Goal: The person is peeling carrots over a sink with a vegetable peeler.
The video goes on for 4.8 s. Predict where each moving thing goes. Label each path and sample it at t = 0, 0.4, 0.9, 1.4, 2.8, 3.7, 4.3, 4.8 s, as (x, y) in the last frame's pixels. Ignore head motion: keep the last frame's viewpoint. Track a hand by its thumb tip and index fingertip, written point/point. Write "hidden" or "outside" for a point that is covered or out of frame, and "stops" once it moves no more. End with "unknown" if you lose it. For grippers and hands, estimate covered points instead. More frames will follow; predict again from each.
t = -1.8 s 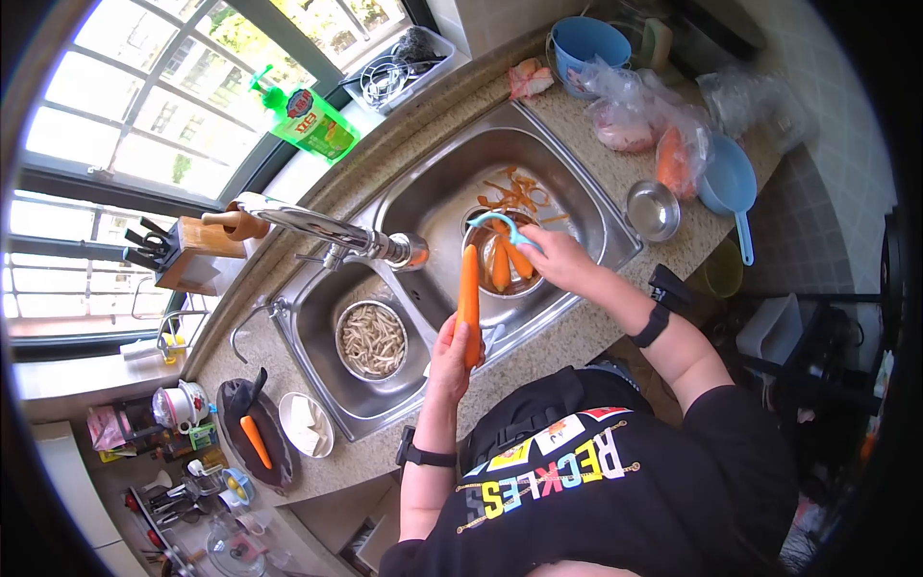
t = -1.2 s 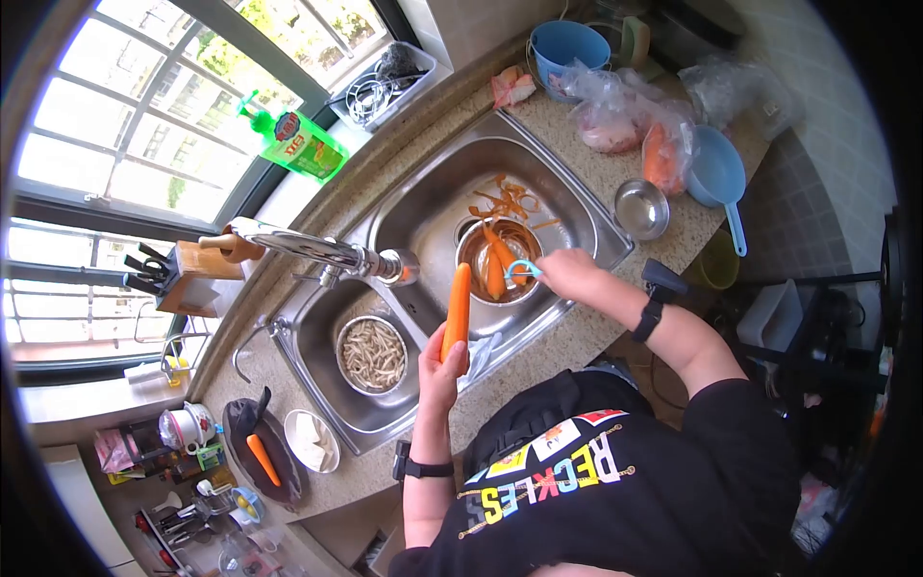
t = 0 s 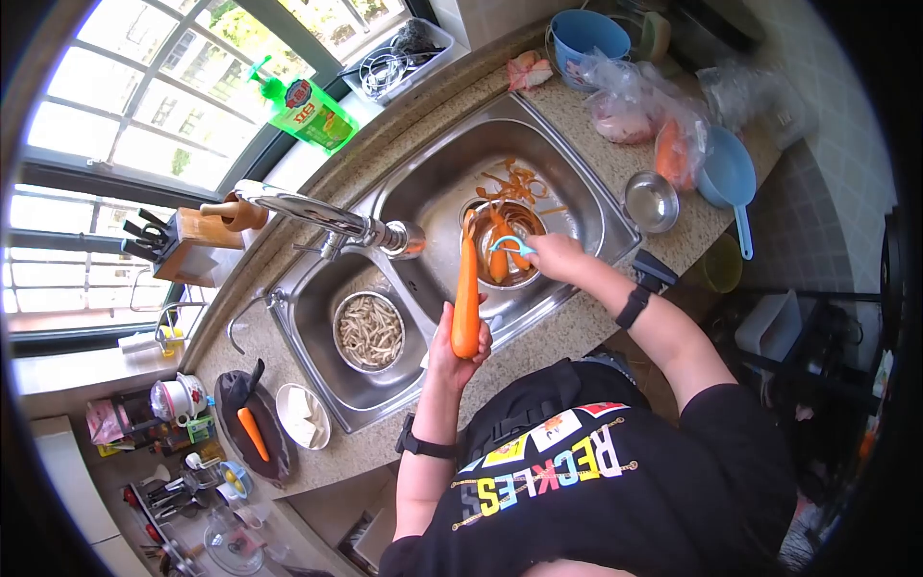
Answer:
large carrot: (466, 300) (464, 294) (460, 292) (480, 317) (468, 303) stops
light blue vegetable peeler: (518, 248) (475, 302) (500, 291) (499, 246) (523, 243) (515, 252) (494, 250) (484, 247)
left hand: (449, 300)/(485, 297) (448, 295)/(476, 296) (454, 295)/(471, 282) (436, 315)/(470, 299) (475, 314)/(468, 313) (484, 308)/(479, 309) (479, 305)/(471, 310) (484, 308)/(464, 305)
right hand: (531, 251)/(535, 250) (503, 307)/(498, 285) (502, 288)/(500, 299) (507, 277)/(498, 262) (530, 252)/(537, 243) (524, 255)/(534, 251) (510, 265)/(519, 259) (481, 256)/(479, 260)

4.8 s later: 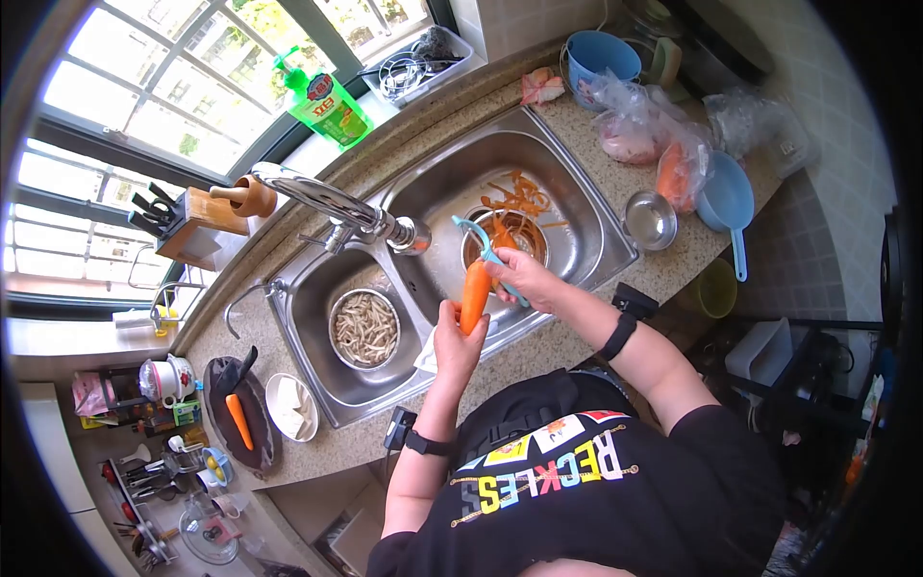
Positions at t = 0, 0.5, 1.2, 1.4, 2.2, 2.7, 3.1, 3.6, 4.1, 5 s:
large carrot: (473, 303) (469, 306) (469, 303) (465, 304) (466, 302) (453, 311) (446, 329) (440, 355) (367, 408) (305, 460)
light blue vegetable peeler: (487, 251) (500, 254) (505, 251) (507, 252) (511, 260) (534, 277) (522, 267) (520, 271) (522, 256) (522, 256)
black kitchen knife: (236, 372) (236, 372) (236, 372) (236, 372) (236, 372) (236, 372) (236, 372) (236, 372) (236, 372) (217, 371)
left hand: (482, 310)/(463, 306) (478, 306)/(478, 308) (473, 307)/(469, 304) (473, 308)/(461, 299) (476, 312)/(460, 293) (454, 312)/(461, 312) (449, 324)/(454, 325) (442, 349)/(446, 349) (370, 406)/(375, 402) (304, 461)/(307, 452)
right hand: (484, 259)/(482, 263) (512, 274)/(518, 265) (519, 270)/(525, 262) (521, 266)/(529, 258) (521, 270)/(528, 264) (545, 282)/(548, 281) (534, 278)/(533, 277) (525, 277)/(522, 272) (354, 358)/(349, 354) (229, 373)/(219, 367)

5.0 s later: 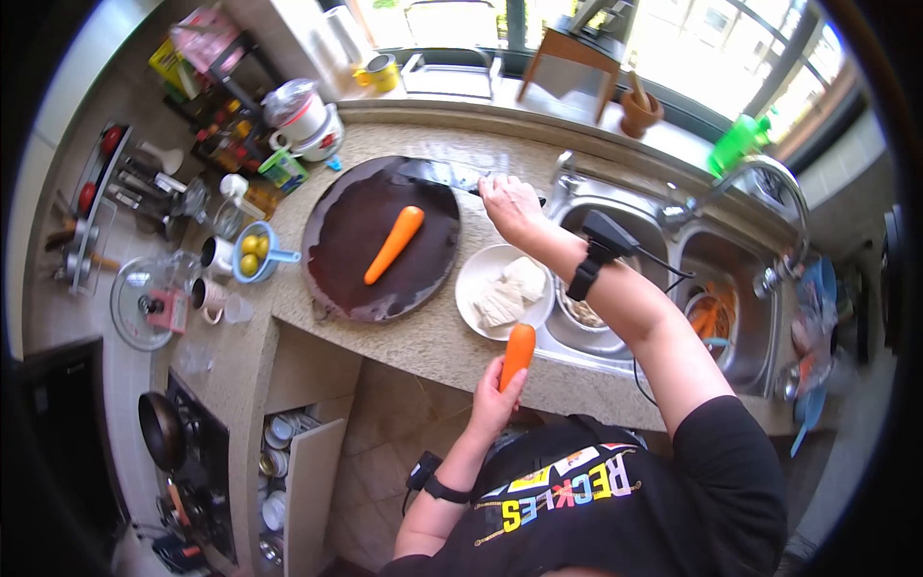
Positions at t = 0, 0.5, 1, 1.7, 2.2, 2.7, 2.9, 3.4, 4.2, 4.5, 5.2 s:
large carrot: (515, 364) (666, 351) (765, 373) (770, 378) (764, 367) (751, 358) (762, 357) (746, 349) (415, 277) (413, 255) (418, 254)
black kitchen knife: (453, 176) (742, 324) (774, 390) (772, 373) (767, 362) (764, 348) (768, 347) (755, 360) (751, 360) (740, 375) (751, 358)
left hand: (524, 366)/(519, 356) (678, 363)/(672, 346) (762, 386)/(755, 391) (779, 380)/(766, 387) (770, 375)/(760, 374) (755, 365)/(750, 354) (764, 365)/(763, 351) (750, 358)/(744, 342) (434, 271)/(415, 255) (424, 257)/(410, 240) (663, 282)/(666, 268)
right hand: (496, 196)/(486, 177) (742, 359)/(753, 341) (784, 412)/(793, 396) (783, 391)/(786, 379) (774, 386)/(777, 374) (770, 379)/(769, 371) (765, 378)/(765, 372) (752, 389)/(752, 387) (749, 395)/(750, 388) (739, 409)/(741, 405) (742, 392)/(746, 386)

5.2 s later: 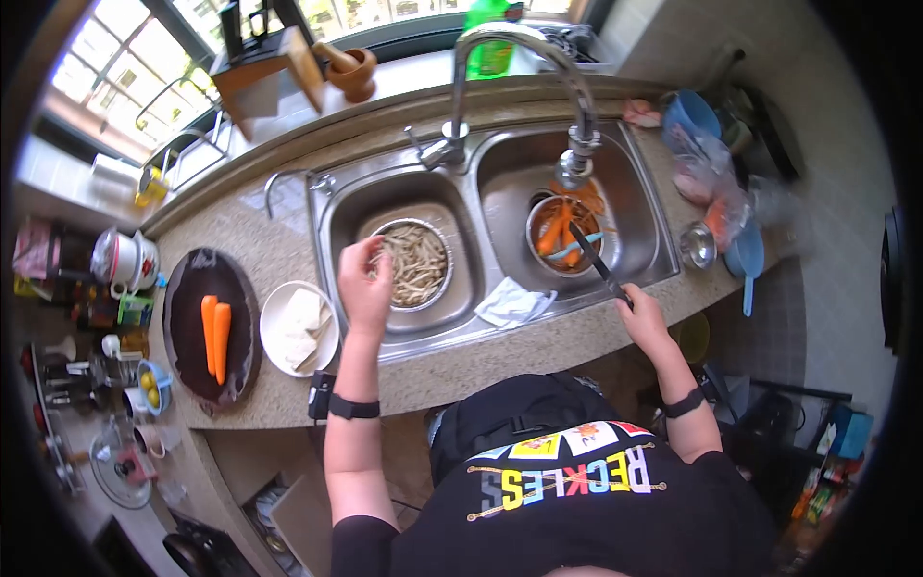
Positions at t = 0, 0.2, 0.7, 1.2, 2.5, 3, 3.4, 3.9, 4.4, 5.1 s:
light blue vegetable peeler: (574, 247) (574, 247) (574, 247) (574, 247) (574, 247) (574, 247) (574, 247) (574, 247) (562, 233) (595, 235)
black kitchen knife: (597, 261) (623, 265) (643, 235) (644, 218) (449, 261) (414, 252) (412, 253) (421, 259) stops
large carrot: (551, 235) (551, 235) (551, 235) (550, 232) (458, 266) (449, 291) (444, 274) (536, 255) (549, 251) (563, 249)
left hand: (404, 253)/(398, 238) (523, 248)/(519, 236) (542, 238)/(538, 225) (549, 241)/(542, 238) (461, 288)/(463, 278) (448, 315)/(451, 305) (446, 294)/(446, 285) (541, 271)/(537, 263) (546, 250)/(557, 255) (552, 243)/(575, 255)
right hand: (615, 298)/(619, 286) (634, 292)/(639, 275) (659, 281)/(663, 249) (658, 262)/(663, 229) (476, 312)/(460, 278) (417, 298)/(419, 270) (447, 293)/(441, 285) (580, 235)/(577, 226) (579, 241)/(582, 243) (626, 253)/(621, 246)

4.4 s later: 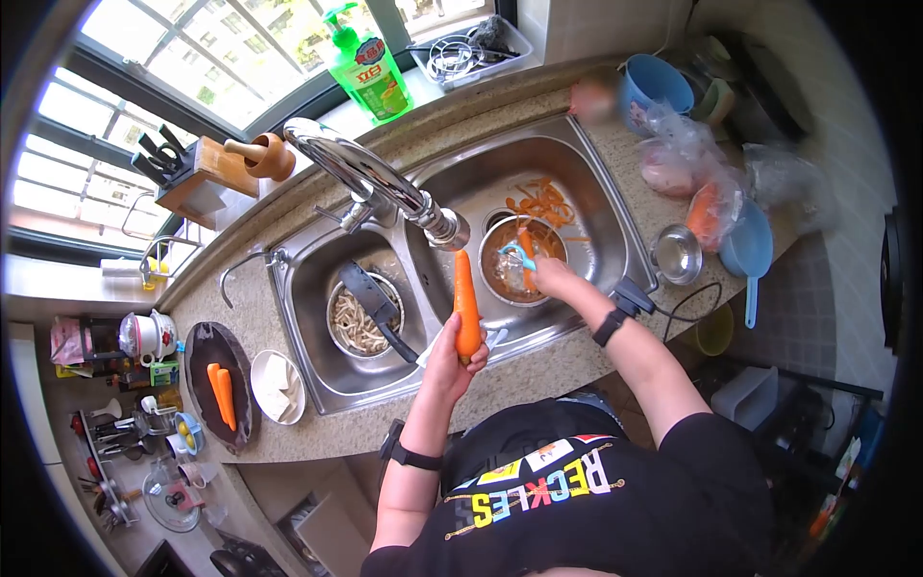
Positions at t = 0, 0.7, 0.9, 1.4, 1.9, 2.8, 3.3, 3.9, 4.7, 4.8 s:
light blue vegetable peeler: (524, 258) (530, 279) (498, 316) (541, 273) (551, 273) (537, 292) (559, 278) (558, 287) (556, 272) (553, 260)
large carrot: (466, 307) (488, 302) (490, 302) (495, 295) stops
left hand: (454, 312)/(476, 311) (468, 299)/(498, 306) (471, 304)/(496, 313) (471, 288)/(502, 305) (475, 292)/(506, 304) (475, 292)/(514, 301) (471, 295)/(506, 299) (483, 303)/(517, 305) (478, 298)/(500, 300) (478, 296)/(499, 299)
right hand: (534, 271)/(541, 271) (551, 304)/(549, 293) (525, 330)/(525, 317) (556, 300)/(560, 295) (563, 282)/(569, 283) (561, 316)/(563, 306) (571, 288)/(578, 290) (566, 293)/(577, 293) (570, 283)/(575, 283) (568, 284)/(572, 283)

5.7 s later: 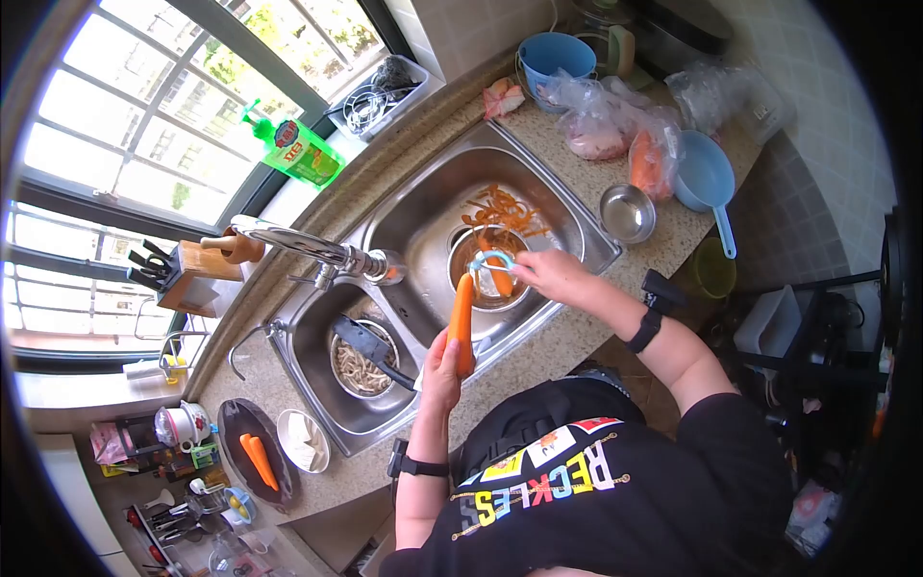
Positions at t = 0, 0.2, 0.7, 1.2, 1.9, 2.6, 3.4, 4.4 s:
light blue vegetable peeler: (500, 263) (512, 279) (505, 270) (485, 255) (497, 258) (506, 254) (507, 271) (497, 263)
large carrot: (461, 326) (456, 325) (443, 323) (459, 324) (463, 324) (470, 327) (463, 328) (462, 327)
left hand: (453, 334)/(461, 324) (446, 338)/(454, 320) (434, 332)/(458, 321) (440, 322)/(464, 323) (445, 322)/(475, 311) (453, 324)/(483, 320) (442, 324)/(477, 324) (460, 351)/(457, 308)
right hand: (515, 268)/(523, 268) (520, 279)/(529, 280) (518, 284)/(531, 282) (502, 266)/(509, 263) (505, 268)/(517, 263) (515, 263)/(525, 259) (519, 273)/(528, 274) (490, 296)/(487, 284)

